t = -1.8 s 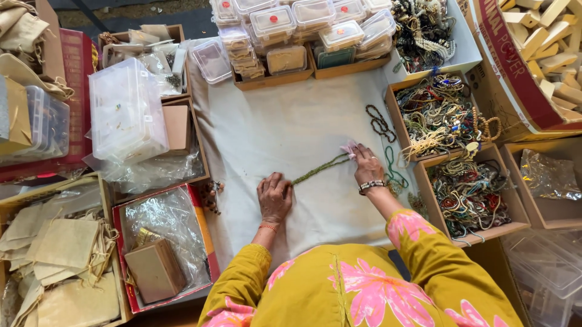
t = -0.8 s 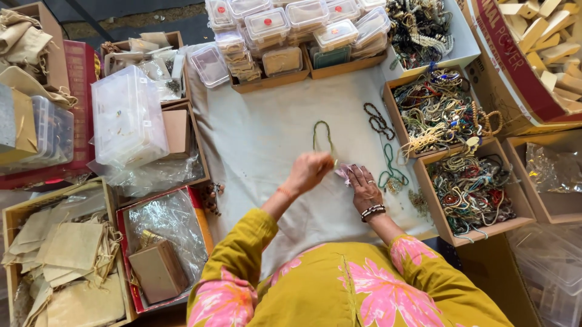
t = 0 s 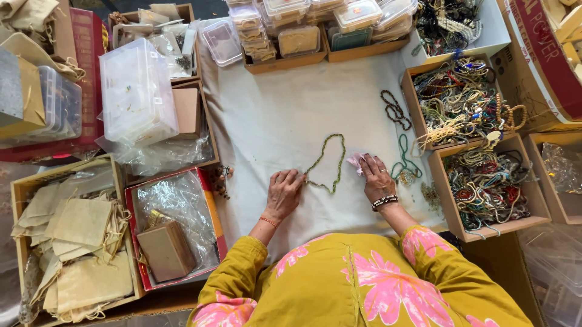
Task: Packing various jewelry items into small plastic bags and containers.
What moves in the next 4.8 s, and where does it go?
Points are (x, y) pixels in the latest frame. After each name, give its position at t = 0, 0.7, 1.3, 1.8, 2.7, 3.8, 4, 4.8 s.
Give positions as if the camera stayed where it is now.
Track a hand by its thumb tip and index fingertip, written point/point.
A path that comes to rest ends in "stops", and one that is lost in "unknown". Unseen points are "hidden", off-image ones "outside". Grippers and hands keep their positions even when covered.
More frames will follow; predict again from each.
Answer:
olive green bead necklace: (326, 163) (324, 163) (316, 169) (323, 167) (319, 172) (320, 169) (323, 168) (317, 169)
small pink cloth: (356, 162) (347, 154) (323, 159) (345, 143) (324, 155) (347, 147) (359, 139) (317, 152)
left hand: (300, 185)/(304, 176) (303, 188)/(298, 186) (293, 188)/(289, 178) (294, 186)/(290, 186) stops
right hand: (372, 175)/(361, 159) (362, 164)/(346, 153) (328, 165)/(325, 159) (359, 152)/(345, 140) (335, 160)/(331, 153) (366, 159)/(343, 147) (367, 144)/(363, 136) (331, 160)/(320, 150)

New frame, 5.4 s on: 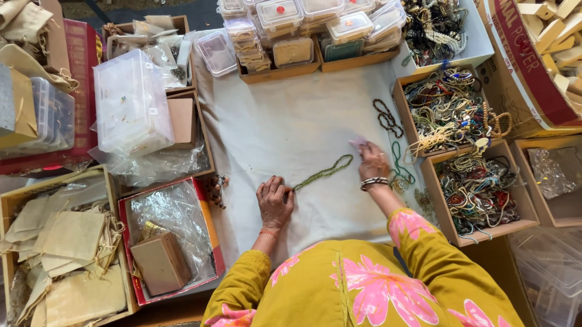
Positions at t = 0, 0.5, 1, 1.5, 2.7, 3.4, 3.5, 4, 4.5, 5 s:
olive green bead necklace: (324, 173) (318, 174) (333, 167) (326, 170) (332, 153) (326, 163) (321, 167) (323, 170) (338, 162) (327, 171)
small pink cloth: (358, 144) (338, 153) (301, 179) (368, 149) (371, 166) (351, 157) (328, 158) (349, 149) (297, 181) (354, 143)
left hand: (292, 192)/(289, 191) (291, 191)/(288, 189) (291, 190)/(289, 189) (292, 190)/(290, 188) (295, 173)/(301, 171) (304, 191)/(302, 175) (303, 190)/(302, 180) (297, 188)/(292, 187) stops
right hand: (368, 152)/(366, 143) (354, 163)/(337, 153) (314, 189)/(301, 181) (375, 159)/(371, 150) (367, 143)/(368, 139) (354, 162)/(353, 155) (329, 164)/(328, 156) (359, 158)/(344, 147) (309, 191)/(296, 181) (361, 153)/(355, 139)

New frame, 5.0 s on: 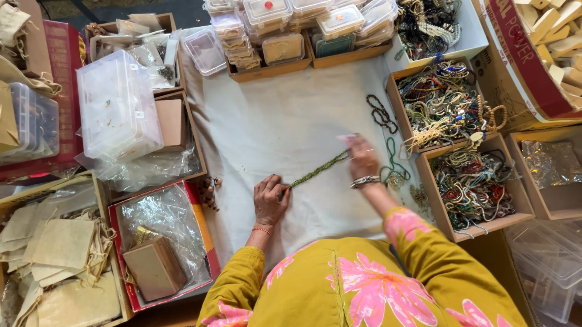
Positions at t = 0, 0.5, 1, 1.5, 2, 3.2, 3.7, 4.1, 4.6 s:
olive green bead necklace: (320, 169) (318, 171) (337, 159) (317, 172) (327, 167) (343, 161) (312, 181) (312, 181) (352, 156)
dark brown bead necklace: (381, 114) (381, 114) (381, 114) (381, 114) (381, 114) (381, 114) (314, 150) (299, 167) (305, 169)
small pink cloth: (346, 140) (339, 150) (293, 178) (316, 156) (355, 144) (376, 160) (375, 155) (321, 143) (328, 147)
left hand: (288, 190)/(285, 189) (289, 189)/(286, 187) (289, 188)/(287, 187) (290, 187)/(287, 187) (290, 187)/(287, 187) (290, 189)/(285, 171) (299, 178)/(299, 159) (290, 201)/(286, 183) (285, 197)/(286, 187)
right hand: (354, 150)/(348, 136) (357, 159)/(339, 145) (312, 185)/(294, 178) (331, 165)/(318, 154) (371, 155)/(356, 141) (306, 180)/(302, 169) (375, 172)/(368, 159) (334, 158)/(323, 148) (341, 159)/(325, 147)

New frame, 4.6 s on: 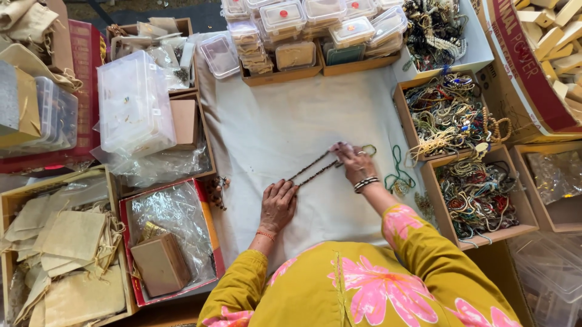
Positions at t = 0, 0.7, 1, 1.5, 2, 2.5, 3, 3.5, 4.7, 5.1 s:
dark brown bead necklace: (314, 169) (314, 171) (313, 174) (319, 171) (321, 170) (331, 162) (322, 173) (317, 178) (332, 170) (327, 172)
small pink cloth: (337, 149) (330, 151) (327, 145) (343, 146) (318, 167) (300, 175) (352, 139) (339, 150) (316, 178) (359, 170)
right hand: (349, 161)/(334, 148) (339, 164)/(326, 152) (336, 163)/(324, 149) (351, 159)/(339, 145) (320, 181)/(312, 172) (311, 179)/(305, 170) (359, 151)/(349, 142) (343, 164)/(332, 153) (323, 193)/(306, 184) (357, 182)/(352, 170)

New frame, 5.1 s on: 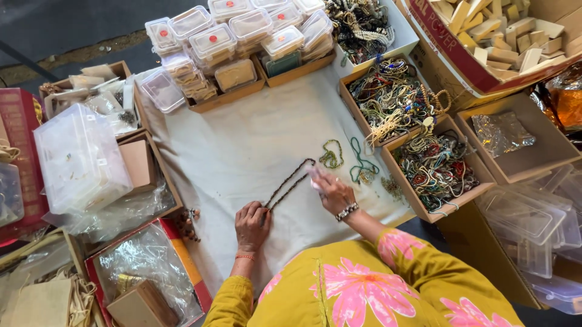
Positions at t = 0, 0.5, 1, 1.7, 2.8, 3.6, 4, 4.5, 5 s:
olive green bead necklace: (331, 154) (331, 154) (331, 154) (331, 154) (331, 154) (331, 154) (331, 154) (331, 154) (321, 176)
dark brown bead necklace: (290, 183) (293, 184) (292, 180) (344, 175) (361, 184) (328, 182) (339, 185) (325, 192) (311, 200)
small pink cloth: (316, 176) (322, 189) (336, 194) (390, 203) stops
left hand: (268, 212)/(265, 210) (268, 211)/(266, 209) (265, 202)/(264, 200) (330, 191)/(331, 183) (338, 179)/(347, 174) (317, 184)/(313, 166) (328, 192)/(324, 177) (324, 199)/(322, 196) (308, 204)/(308, 202)
right hand: (322, 186)/(315, 176) (327, 203)/(317, 191) (329, 212)/(325, 200) (341, 163)/(339, 165) (354, 187)/(347, 182) (337, 201)/(331, 199) (348, 193)/(341, 187) (332, 171)/(324, 166) (329, 185)/(318, 180)

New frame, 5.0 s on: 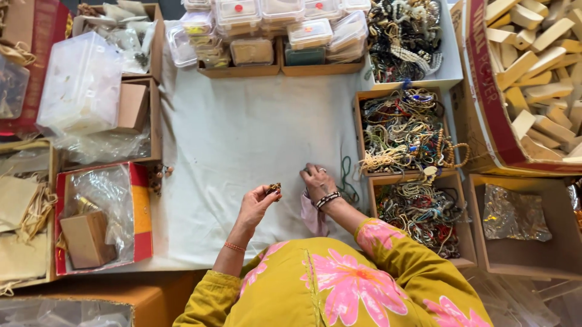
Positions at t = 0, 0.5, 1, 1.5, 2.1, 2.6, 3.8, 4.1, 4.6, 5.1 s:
olive green bead necklace: (309, 172) (343, 168) (356, 168) stops
dark brown bead necklace: (273, 189) (272, 189) (299, 191) (285, 181) (278, 171) stops
small pink cloth: (312, 213) (312, 213) (312, 213) (322, 213) (319, 210) (318, 213) (304, 210) (295, 206) (288, 202) (288, 199)
left hand: (276, 193)/(278, 191) (276, 194)/(277, 193) (296, 197)/(299, 197) (290, 185)/(289, 184) (278, 185)/(275, 170) (286, 186)/(276, 162) (221, 195)/(218, 185) (129, 210)/(99, 198) (99, 218)/(94, 218) (135, 197)/(113, 185)
right hand: (312, 183)/(303, 174) (344, 165)/(341, 162) (301, 203)/(292, 182) (312, 194)/(312, 181) (319, 208)/(315, 192) (319, 209)/(315, 193) (318, 215)/(313, 196) (311, 195)/(311, 182) (306, 201)/(306, 180) (304, 200)/(306, 180)

